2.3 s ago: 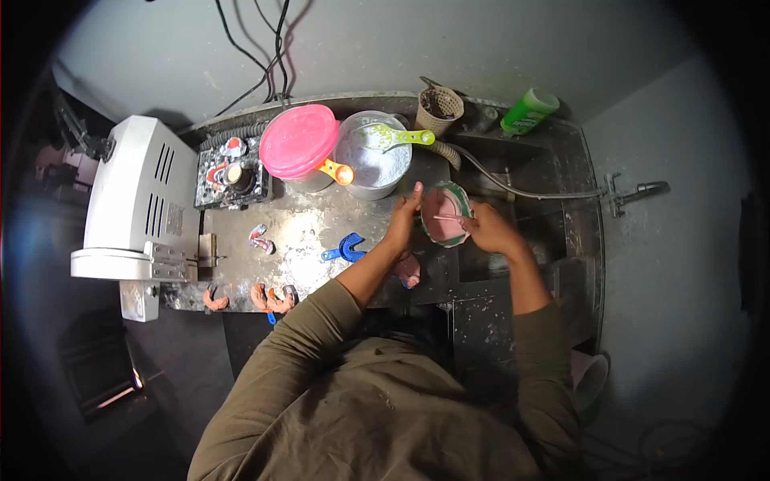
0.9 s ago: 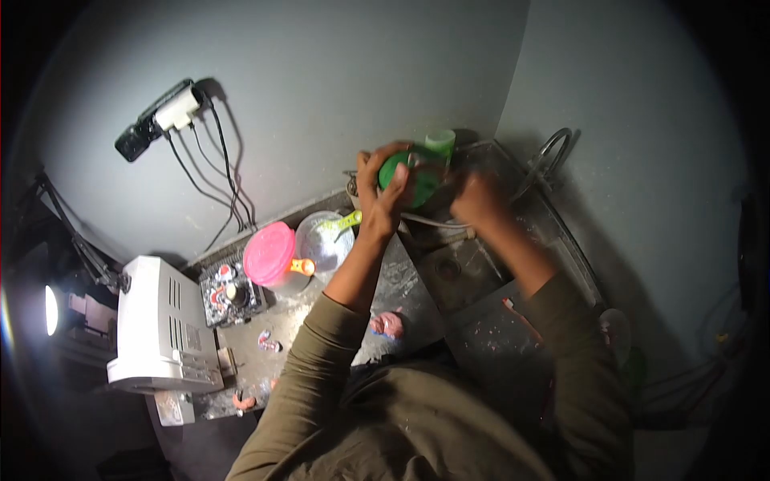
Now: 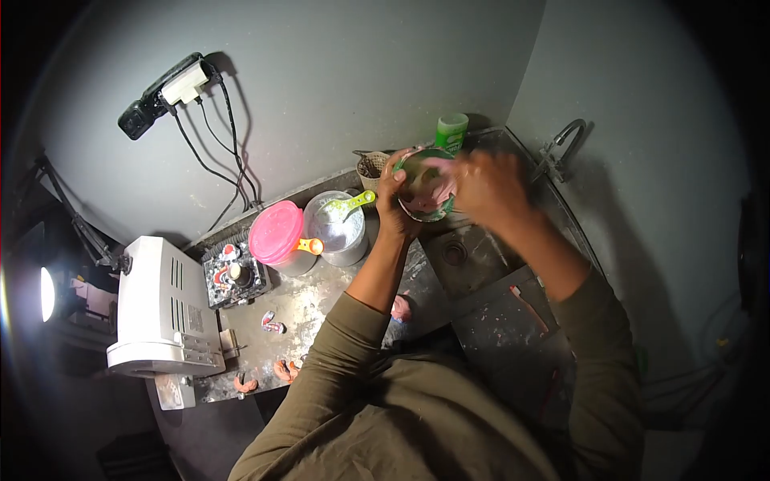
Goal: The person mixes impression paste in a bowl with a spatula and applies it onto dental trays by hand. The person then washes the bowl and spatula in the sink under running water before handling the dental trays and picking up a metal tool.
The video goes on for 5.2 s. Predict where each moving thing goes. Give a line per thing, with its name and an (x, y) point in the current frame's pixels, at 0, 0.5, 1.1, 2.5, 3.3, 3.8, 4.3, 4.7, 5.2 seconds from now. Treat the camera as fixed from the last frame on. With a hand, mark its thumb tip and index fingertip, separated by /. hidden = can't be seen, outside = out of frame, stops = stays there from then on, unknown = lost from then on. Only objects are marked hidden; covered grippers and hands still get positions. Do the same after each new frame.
green mixing bowl: (427, 185) (420, 179) (410, 223) (374, 271) stops
pink spatula: (448, 168) (449, 173) (417, 254) (328, 294) (393, 279) (394, 260) (382, 250) (389, 239) (387, 258)
blue impression tray: (341, 309) (341, 309) (341, 309) (322, 293) (344, 250) (370, 297) (374, 288) (370, 280) (373, 278)
left hand: (400, 173)/(410, 148) (413, 172)/(415, 145) (375, 209)/(397, 196) (320, 305)/(327, 314) (330, 261)/(337, 275) (347, 288)/(354, 304) (354, 290)/(358, 298) (348, 275)/(352, 293) (352, 277)/(356, 296)
right hand: (449, 172)/(453, 171) (462, 175)/(473, 173) (422, 251)/(424, 279) (340, 305)/(344, 312) (408, 286)/(400, 297) (419, 262)/(411, 255) (408, 238)/(392, 235) (418, 233)/(403, 226) (424, 244)/(405, 238)

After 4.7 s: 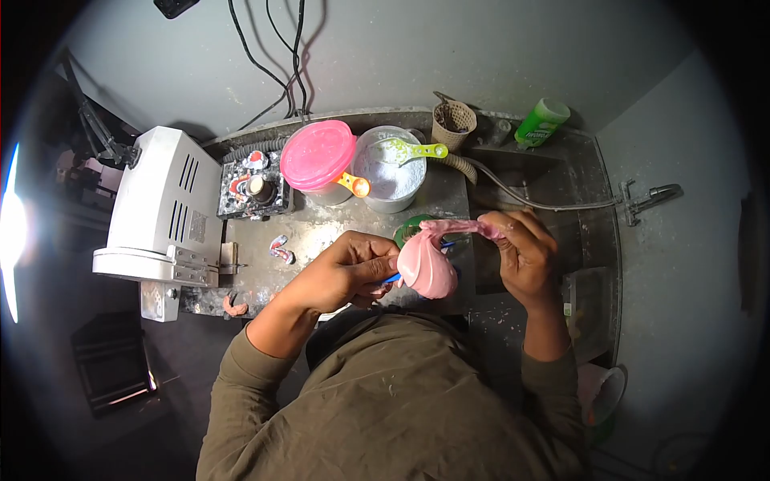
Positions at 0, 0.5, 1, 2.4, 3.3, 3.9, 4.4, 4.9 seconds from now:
pink spatula: (461, 226) (454, 252) (458, 235) (450, 268) stops
blue impression tray: (422, 268) (425, 268) (421, 255) (398, 251) (390, 240) (364, 242) (365, 237) (375, 253)
dental model with blue and black base: (422, 289) (422, 289) (422, 289) (411, 272) (450, 255) (414, 242) (402, 230) (411, 241)
left hand: (400, 257)/(397, 280) (403, 260)/(400, 284) (395, 255)/(399, 276) (393, 260)/(402, 249) (372, 242)/(389, 234) (337, 234)/(343, 237) (360, 212)/(368, 218) (370, 214)/(377, 226)
right hand: (497, 233)/(485, 220) (501, 253)/(486, 240) (485, 241)/(476, 230) (422, 289)/(422, 286) (488, 259)/(451, 240) (415, 280)/(413, 201) (409, 268)/(396, 194) (410, 276)/(408, 210)

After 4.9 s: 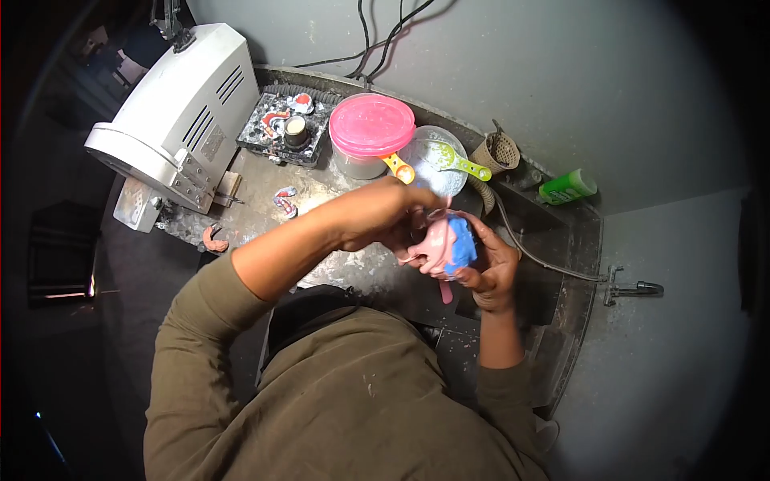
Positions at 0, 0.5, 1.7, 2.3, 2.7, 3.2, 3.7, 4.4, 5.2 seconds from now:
blue impression tray: (426, 243) (424, 249) (396, 248) (401, 255) (466, 256) (519, 261) (527, 234) (563, 225) (554, 249)
dental model with blue and black base: (456, 245) (451, 264) (421, 264) (408, 268) (487, 278) (525, 285) (533, 254) (570, 244) (565, 269)
left hand: (433, 205)/(432, 219) (445, 226)/(435, 223) (415, 215)/(403, 230) (418, 216)/(397, 201) (435, 240)/(473, 244) (508, 259)/(526, 268) (522, 229)/(533, 239) (561, 223)/(570, 237) (553, 243)/(563, 260)
right hand: (449, 277)/(462, 216) (469, 261)/(435, 236) (437, 256)/(405, 252) (430, 258)/(389, 245) (474, 301)/(506, 258) (605, 288)/(597, 274) (549, 281)/(561, 260) (592, 267)/(601, 249) (571, 283)/(575, 252)

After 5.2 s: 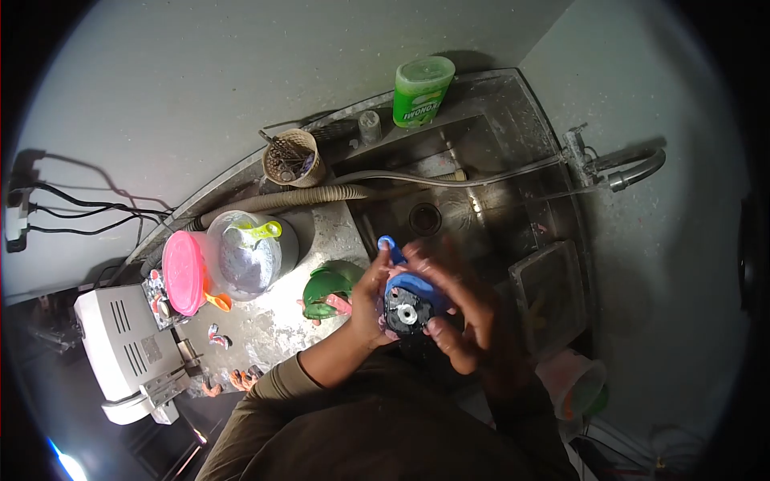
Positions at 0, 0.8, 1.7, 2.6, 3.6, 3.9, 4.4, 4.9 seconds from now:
blue impression tray: (397, 262) (376, 295) (345, 313) (368, 286) (370, 362) (359, 342) (361, 343) (337, 337)
dental model with blue and black base: (411, 304) (396, 295) (368, 307) (399, 290) (381, 343) (355, 317) (354, 320) (336, 315)
left hand: (389, 257)/(427, 262) (344, 252)/(411, 276) (331, 401)/(322, 310) (312, 305)/(353, 261) (379, 393)/(377, 322) (373, 356)/(366, 308) (374, 349)/(370, 318) (315, 304)/(366, 302)
right hand: (431, 324)/(410, 272) (405, 290)/(398, 264) (387, 278)/(342, 288) (433, 272)/(391, 260) (370, 307)/(382, 322) (378, 404)/(361, 352) (388, 394)/(374, 353) (351, 374)/(335, 328)

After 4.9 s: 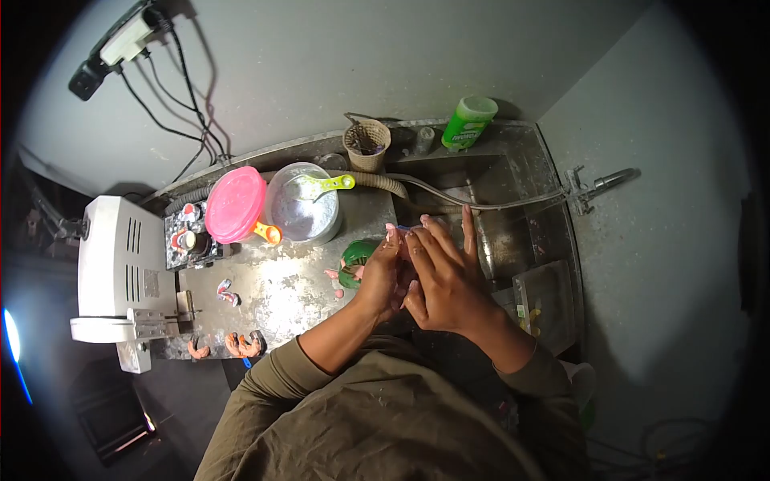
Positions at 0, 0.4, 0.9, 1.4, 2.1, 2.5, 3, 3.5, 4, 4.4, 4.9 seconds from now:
blue impression tray: (405, 255) (351, 275) (275, 315) (246, 313) (266, 324) (300, 321) (298, 323) (283, 331) (279, 322) (294, 310) (288, 308)
dental model with blue and black base: (410, 234) (346, 261) (268, 294) (242, 293) (268, 305) (295, 302) (294, 309) (274, 314) (274, 309) (294, 302) (288, 300)
left hand: (391, 226)/(427, 239) (332, 256)/(362, 252) (277, 307)/(275, 274) (240, 300)/(256, 277) (252, 312)/(274, 304) (281, 318)/(290, 307) (292, 319)/(295, 304) (297, 331)/(277, 304) (280, 316)/(281, 305) (282, 280)/(295, 299) (250, 308)/(273, 316)
right hand: (414, 285)/(416, 234) (358, 321)/(354, 255) (284, 344)/(255, 297) (257, 355)/(218, 305) (289, 373)/(258, 329) (312, 357)/(285, 314) (337, 333)/(322, 290) (313, 358)/(293, 303) (302, 343)/(293, 293) (302, 313)/(302, 283) (307, 325)/(309, 310)

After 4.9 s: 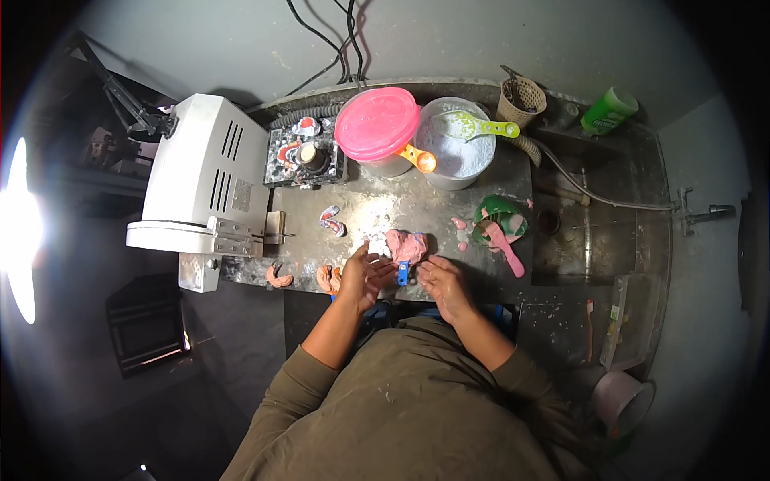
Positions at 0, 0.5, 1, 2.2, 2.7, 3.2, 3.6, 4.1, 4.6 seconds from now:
left hand: (364, 241)/(382, 256) (364, 233)/(382, 249) (368, 230)/(382, 222) (566, 211)/(566, 219) (575, 201)/(578, 222) (590, 221)/(588, 215) (584, 221)/(582, 223) (575, 220)/(573, 228) (592, 196)/(588, 186)
right hand: (427, 272)/(427, 257) (435, 259)/(424, 260) (512, 281)/(507, 267) (598, 246)/(605, 236) (602, 248)/(607, 235) (606, 249)/(610, 239) (606, 253)/(610, 241) (605, 252)/(609, 242) (600, 223)/(598, 219)

